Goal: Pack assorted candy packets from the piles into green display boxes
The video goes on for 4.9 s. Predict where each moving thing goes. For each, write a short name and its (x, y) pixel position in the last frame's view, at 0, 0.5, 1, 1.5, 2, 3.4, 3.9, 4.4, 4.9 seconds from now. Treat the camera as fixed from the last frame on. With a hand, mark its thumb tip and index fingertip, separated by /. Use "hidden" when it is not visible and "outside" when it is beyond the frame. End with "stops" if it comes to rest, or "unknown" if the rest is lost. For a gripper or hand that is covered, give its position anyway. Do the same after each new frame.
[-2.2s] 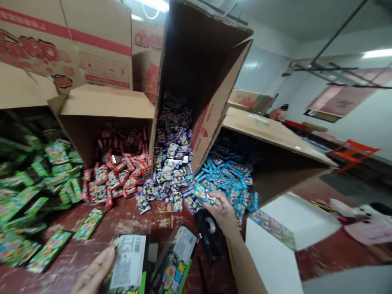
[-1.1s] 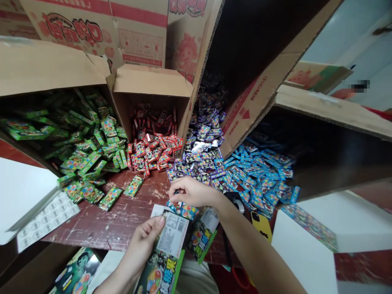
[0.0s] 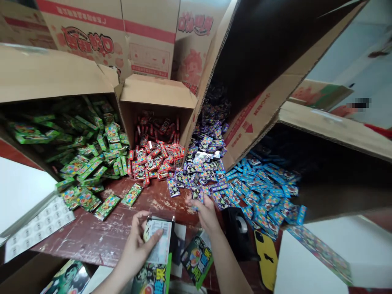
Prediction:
green display box: (153, 260) (155, 258) (149, 256) (136, 249) (141, 263) (134, 272) (136, 274) (136, 279) (134, 290)
purple candy packet: (197, 198) (156, 216) (153, 221) hidden hidden hidden hidden hidden hidden
red candy packet: hidden hidden hidden (154, 166) (160, 196) hidden hidden hidden hidden
green candy packet: (132, 194) (132, 194) (132, 194) (132, 194) (132, 194) (155, 201) (153, 219) hidden hidden
left hand: (162, 231)/(151, 216) (162, 235)/(146, 225) (158, 232)/(143, 222) (144, 228)/(133, 227) (150, 230)/(138, 224) (148, 233)/(137, 220) (151, 235)/(141, 212) (148, 241)/(137, 226) (144, 238)/(140, 229)
right hand: (189, 196)/(192, 200) (167, 220)/(166, 217) (151, 226)/(153, 224) (154, 167)/(159, 167) (156, 188)/(159, 185) (155, 205)/(151, 183) (158, 221)/(157, 214) (156, 242)/(163, 227) (156, 237)/(155, 233)

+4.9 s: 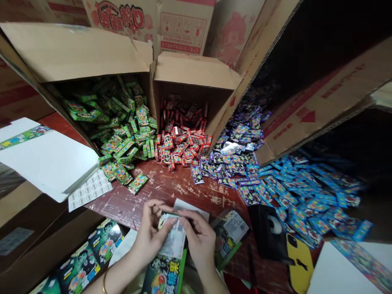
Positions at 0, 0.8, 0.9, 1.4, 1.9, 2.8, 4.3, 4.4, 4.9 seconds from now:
green display box: (167, 258) (167, 262) (166, 259) (153, 197) stops
gray slotted plastic disc: hidden hidden hidden (187, 224) (229, 216) hidden hidden hidden (217, 214)
white sticker sheet: (190, 214) (190, 214) (190, 214) (190, 214) (196, 215) (207, 219) (205, 224) (206, 223) (197, 217)
left hand: (173, 217)/(169, 208) (181, 225)/(178, 220) (176, 219)/(171, 212) (167, 193)/(168, 181) (184, 211)/(182, 204) (188, 199)/(186, 204) (184, 200)/(179, 201) stops
right hand: (183, 218)/(181, 214) (188, 222)/(184, 224) (188, 221)/(186, 212) (188, 233)/(189, 214) (225, 215)/(235, 205) (206, 205)/(207, 208) (210, 207)/(210, 211) (210, 208)/(210, 209) (216, 211)/(217, 206)

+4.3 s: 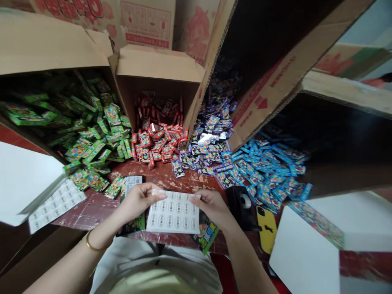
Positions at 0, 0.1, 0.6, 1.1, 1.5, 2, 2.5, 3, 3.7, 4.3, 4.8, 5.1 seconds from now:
green display box: (134, 196) (134, 196) (134, 196) (134, 196) (134, 196) (134, 196) (134, 196) (138, 218) (135, 261) (135, 260) (152, 242) (154, 208)
gray slotted plastic disc: hidden hidden (201, 203) (180, 212) stops
white sticker sheet: (173, 212) (176, 212) (177, 209) (173, 207) (169, 203) stops
left hand: (166, 196)/(161, 198) (167, 196)/(164, 198) (169, 197)/(166, 198) (168, 195)/(165, 197) (169, 195)/(167, 197) (169, 195)/(167, 197) (170, 200)/(168, 184) (135, 228)/(125, 205) (156, 222)/(150, 215) (153, 214)/(152, 213) (136, 287)/(154, 271) (133, 212)/(134, 202)
right hand: (190, 197)/(192, 201) (191, 198)/(192, 199) (199, 200)/(200, 196) (185, 220)/(183, 203) (193, 199)/(193, 202) (193, 193)/(192, 188) (197, 193)/(206, 176) (158, 191)/(173, 167) (163, 200)/(172, 174) (154, 211)/(161, 188) (179, 203)/(179, 182) (190, 217)/(191, 196)

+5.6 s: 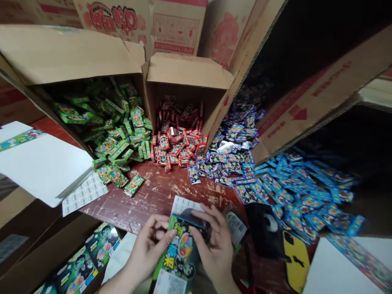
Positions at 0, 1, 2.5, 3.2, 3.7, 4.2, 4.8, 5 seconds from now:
green display box: (178, 257) (169, 262) (180, 264) (211, 225) hidden hidden hidden hidden
green display box: (234, 230) (234, 230) (234, 230) (234, 230) (234, 230) (234, 230) (249, 251) hidden
left hand: (175, 234)/(168, 218) (170, 221)/(165, 213) (191, 232)/(183, 221) unknown
right hand: (195, 226)/(209, 206) (188, 223)/(204, 206) (191, 219)/(194, 221) (223, 238)/(225, 221) unknown

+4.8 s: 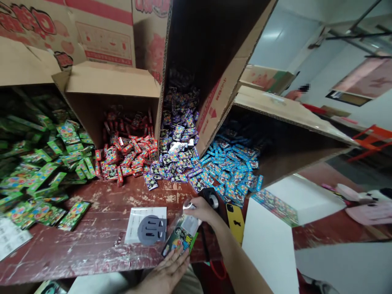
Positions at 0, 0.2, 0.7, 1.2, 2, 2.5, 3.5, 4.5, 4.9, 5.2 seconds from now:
green display box: (183, 234) (186, 230) (186, 291) outside (158, 247) (177, 242) (131, 268) (89, 265) (95, 266) (73, 279)
purple candy packet: (151, 181) (151, 181) (151, 181) (151, 181) (151, 181) (151, 181) (151, 181) (155, 183) (144, 196) (139, 214)
left hand: (178, 273)/(192, 260) (187, 246)/(194, 223) (181, 235)/(184, 246) (172, 255)/(170, 258) (176, 201)/(173, 210) (159, 214)/(157, 216) (144, 226)/(144, 241) (129, 227)/(122, 220) (141, 233)/(125, 219) (148, 238)/(127, 228)
right hand: (188, 211)/(191, 211) (196, 218)/(198, 226) (189, 234)/(185, 241) (191, 238)/(184, 249) (166, 260)/(173, 272) (175, 233)/(175, 217) (177, 200)/(180, 182) (156, 190)/(161, 181) (147, 186)/(151, 184) (125, 213)/(128, 219)

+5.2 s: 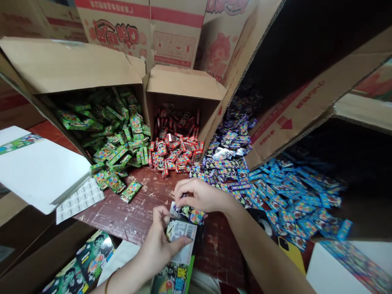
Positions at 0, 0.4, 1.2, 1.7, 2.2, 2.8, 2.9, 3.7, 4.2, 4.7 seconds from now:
green display box: (174, 261) (163, 255) (159, 248) (158, 255) (153, 260) (149, 252) (151, 253) (159, 260) (152, 261) (155, 264)
green candy packet: (130, 191) (130, 191) (130, 191) (130, 191) (130, 191) (149, 188) (162, 177) (172, 215) (160, 215) (164, 220)
red candy packet: hidden hidden (174, 190) (168, 204) (155, 214) hidden hidden hidden hidden hidden
left hand: (188, 237)/(170, 220) (174, 228)/(156, 211) (168, 224)/(154, 214) (171, 228)/(156, 215) (166, 230)/(154, 210) (158, 221)/(147, 209) (161, 221)/(149, 209) (173, 229)/(164, 207) (159, 226)/(151, 212) (164, 232)/(158, 219)
right hand: (176, 207)/(178, 213) (169, 223)/(171, 220) (178, 185)/(181, 182) (171, 205)/(168, 195) (162, 214)/(162, 213) (146, 192)/(152, 185) (156, 186)/(162, 183) (184, 229)/(189, 213) (171, 234)/(178, 217) (175, 231)/(182, 216)

